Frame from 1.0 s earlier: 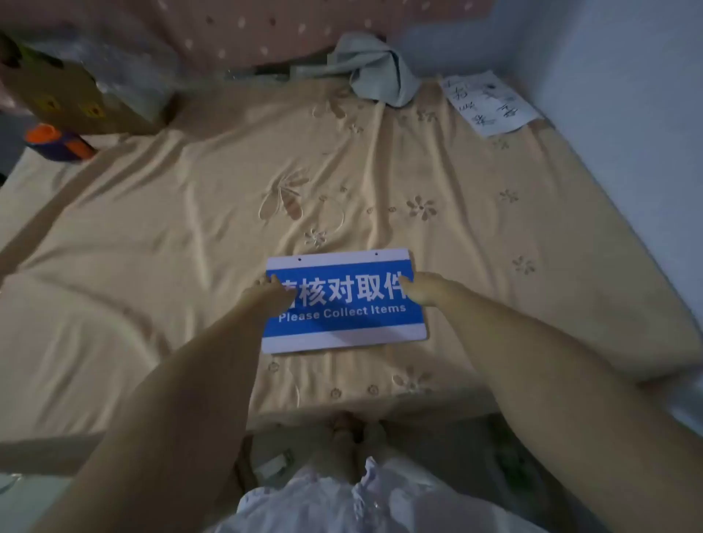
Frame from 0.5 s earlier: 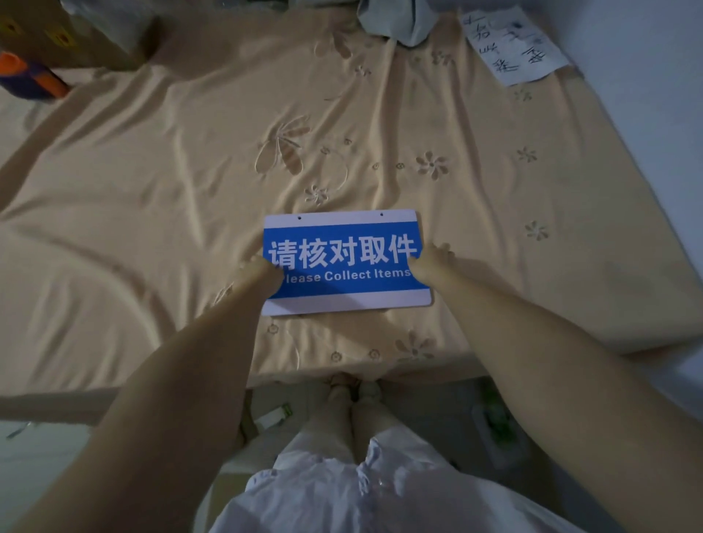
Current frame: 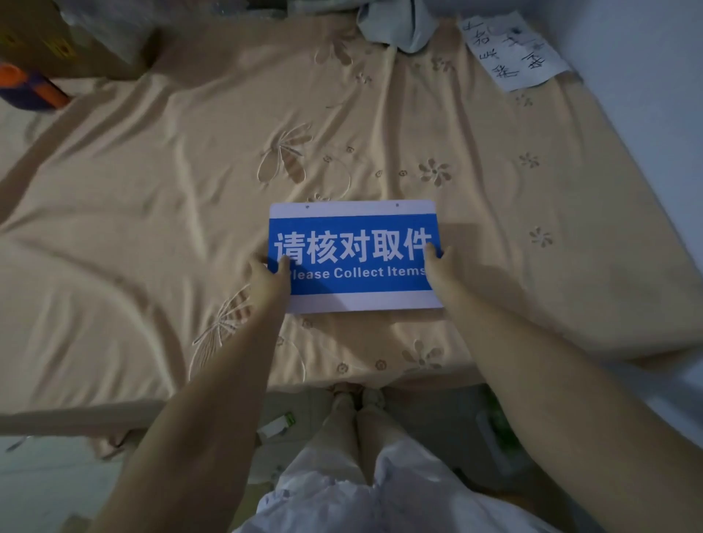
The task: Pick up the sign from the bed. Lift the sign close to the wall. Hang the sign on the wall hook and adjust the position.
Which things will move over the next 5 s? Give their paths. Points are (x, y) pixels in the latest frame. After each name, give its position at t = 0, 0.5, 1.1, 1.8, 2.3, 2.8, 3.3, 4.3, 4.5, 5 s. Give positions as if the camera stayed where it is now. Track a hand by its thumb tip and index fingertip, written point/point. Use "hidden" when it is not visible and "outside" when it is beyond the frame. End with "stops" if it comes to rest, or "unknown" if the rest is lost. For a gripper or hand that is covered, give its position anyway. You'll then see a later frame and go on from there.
blue and white sign: (355, 256) (372, 193) (612, 186) outside hidden hidden hidden hidden hidden hidden
left hand: (283, 257)/(273, 264) (297, 181)/(279, 155) (536, 129)/(521, 94) outside unknown
right hand: (427, 242)/(428, 258) (456, 194)/(469, 178) outside unknown

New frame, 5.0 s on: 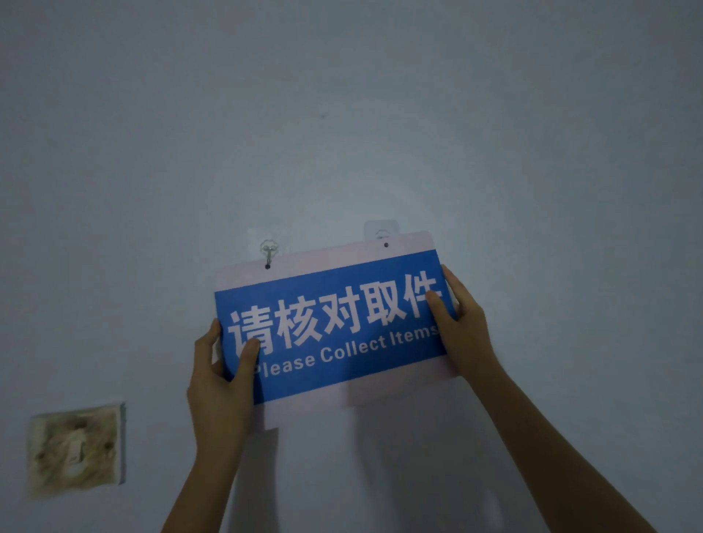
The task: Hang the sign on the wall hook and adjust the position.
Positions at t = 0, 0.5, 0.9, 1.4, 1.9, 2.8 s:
left hand: (254, 342)/(220, 317) (250, 337)/(216, 312) (242, 352)/(209, 324) (336, 407)/(326, 362) (299, 419)/(279, 379) (264, 448)/(233, 411)
right hand: (432, 291)/(438, 264) (429, 307)/(432, 286) (425, 339)/(443, 314) (340, 392)/(345, 353) (399, 393)/(406, 358) (426, 396)/(430, 359)

